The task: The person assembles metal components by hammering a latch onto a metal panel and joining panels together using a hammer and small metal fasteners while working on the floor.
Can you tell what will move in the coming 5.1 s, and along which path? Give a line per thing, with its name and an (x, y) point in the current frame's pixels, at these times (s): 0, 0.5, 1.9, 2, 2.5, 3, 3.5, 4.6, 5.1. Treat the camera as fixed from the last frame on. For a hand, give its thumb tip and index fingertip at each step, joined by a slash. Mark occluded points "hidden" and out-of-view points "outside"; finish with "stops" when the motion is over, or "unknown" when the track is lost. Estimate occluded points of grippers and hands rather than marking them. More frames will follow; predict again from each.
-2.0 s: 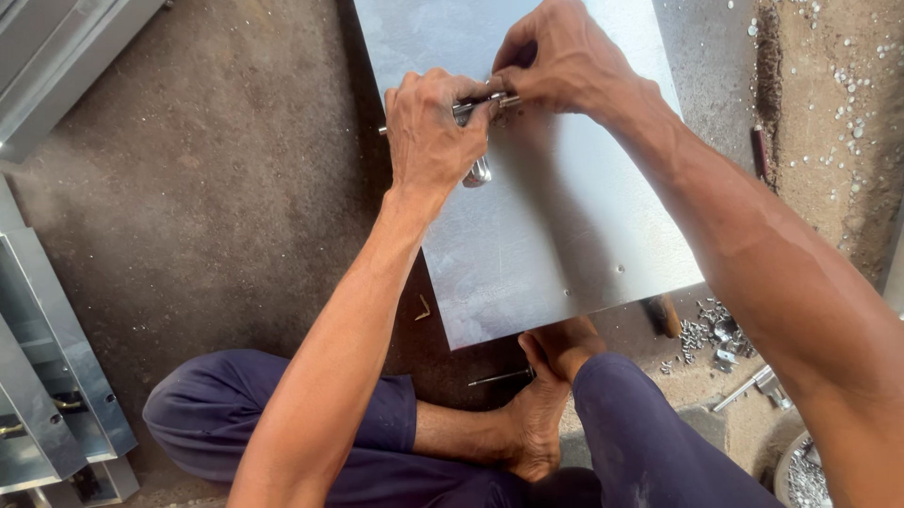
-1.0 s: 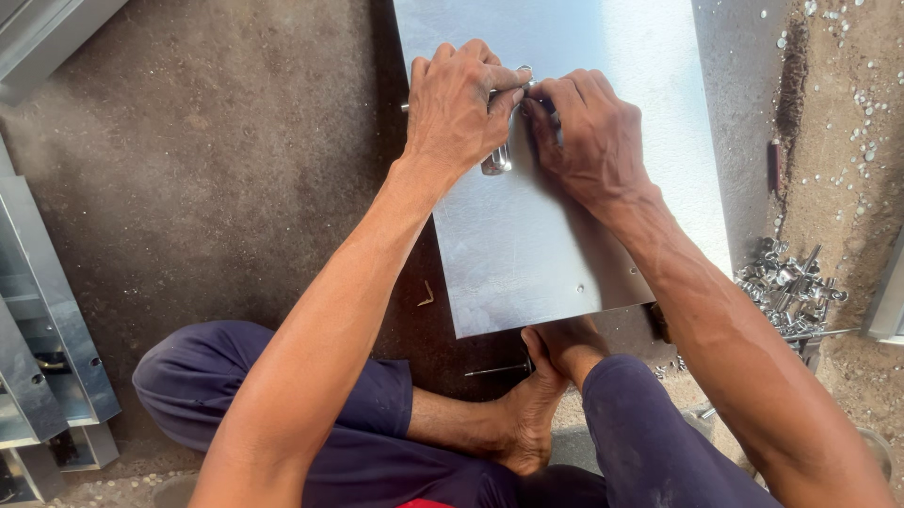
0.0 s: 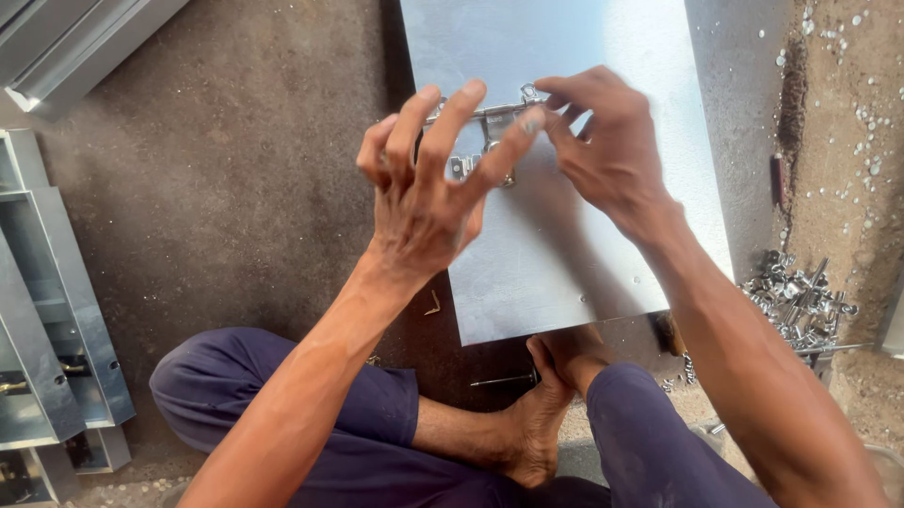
galvanized metal panel: (562, 141) (562, 141) (562, 141) (562, 141) (562, 141) (562, 141) (579, 125) (538, 116) (521, 104)
steel sliding bolt latch: (497, 124) (497, 124) (497, 124) (497, 124) (497, 124) (497, 124) (537, 87) (593, 245) (572, 234)
left hand: (462, 143)/(537, 132) (486, 224)/(565, 245) (531, 306)/(545, 295) (530, 307)/(542, 296) (535, 320)/(553, 307) (434, 175)/(399, 142) (512, 180)/(465, 55) (458, 229)/(459, 202) (465, 174)/(499, 162)
right hand: (541, 112)/(533, 89) (569, 268)/(565, 229) (561, 298)/(571, 273) (560, 303)/(570, 278) (565, 295)/(577, 275) (545, 125)/(540, 91) (581, 76)/(572, 48) (616, 183)/(573, 173) (614, 186)/(574, 182)

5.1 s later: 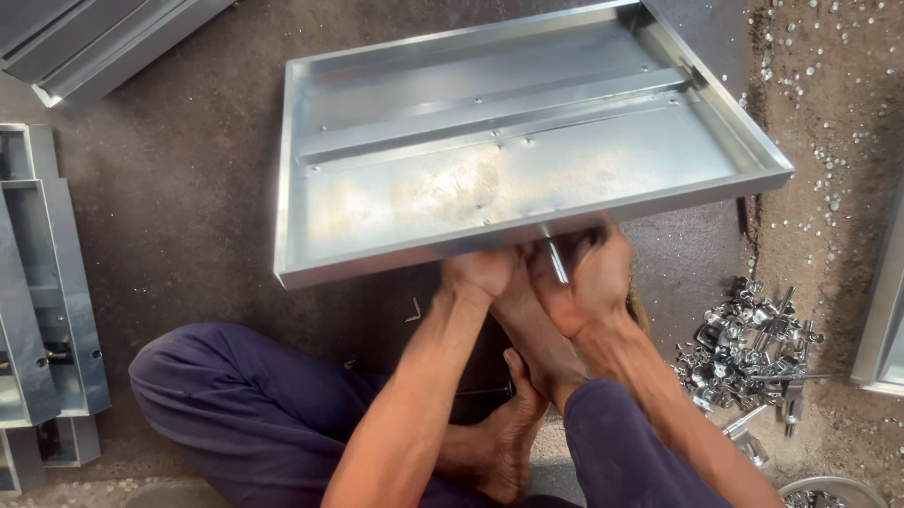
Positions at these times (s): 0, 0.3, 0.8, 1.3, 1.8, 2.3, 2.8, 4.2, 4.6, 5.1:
galvanized metal panel: (511, 138) (466, 63) (492, 65) (468, 111) (493, 107) (492, 104) (501, 110) (553, 108) (566, 109) (569, 113)
steel sliding bolt latch: (557, 260) (505, 175) (519, 171) (512, 266) (517, 257) (523, 257) (531, 261) (566, 256) stops
wooden-handled hammer: (637, 303) (637, 303) (637, 303) (642, 283) (589, 218) (567, 165) (707, 292) (729, 126) (624, 182) (620, 210)
left hand: (460, 200)/(493, 191) (421, 131)/(459, 110) (437, 115)/(465, 99) (450, 190)/(471, 180) (454, 179)/(475, 171) (460, 175)/(481, 169) (464, 171)/(484, 167) (552, 287)/(563, 210) (495, 223)/(557, 183) (489, 207)/(564, 180)
right hand: (594, 215)/(558, 210) (483, 253)/(519, 171) (548, 156)/(573, 145) (664, 347)/(678, 341) (620, 313)/(610, 325) (613, 261)/(604, 267) (666, 306)/(644, 303) (632, 241)/(663, 234) (621, 277)/(621, 301) (645, 292)/(641, 313)

